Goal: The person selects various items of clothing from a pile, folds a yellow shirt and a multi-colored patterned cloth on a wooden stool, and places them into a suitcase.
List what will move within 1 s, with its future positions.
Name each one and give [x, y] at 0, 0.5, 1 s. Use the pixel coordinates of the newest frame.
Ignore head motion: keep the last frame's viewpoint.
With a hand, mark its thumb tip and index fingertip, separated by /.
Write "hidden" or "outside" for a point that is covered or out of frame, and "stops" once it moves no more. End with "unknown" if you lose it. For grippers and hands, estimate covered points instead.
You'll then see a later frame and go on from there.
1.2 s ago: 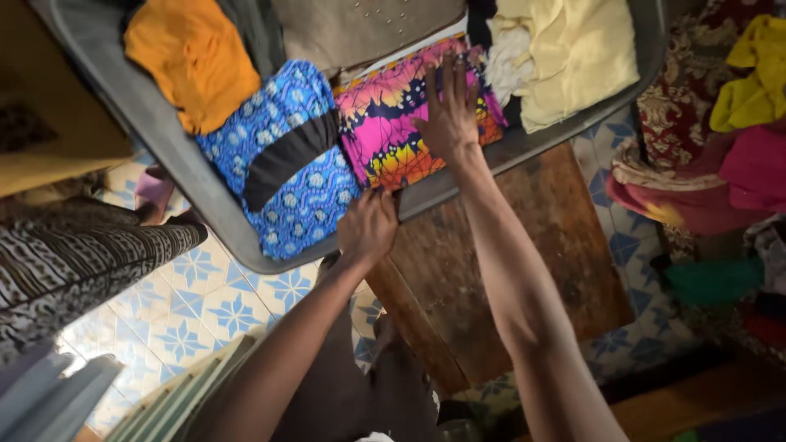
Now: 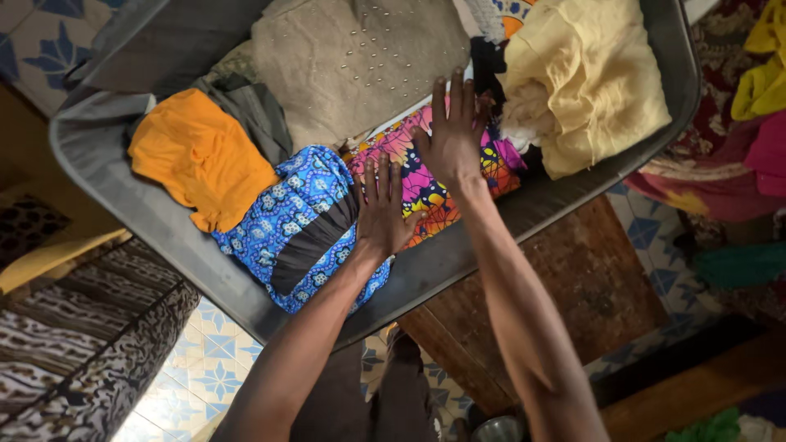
right hand: [415, 124]/[440, 81] [493, 67]/[561, 10] [499, 75]/[568, 9]

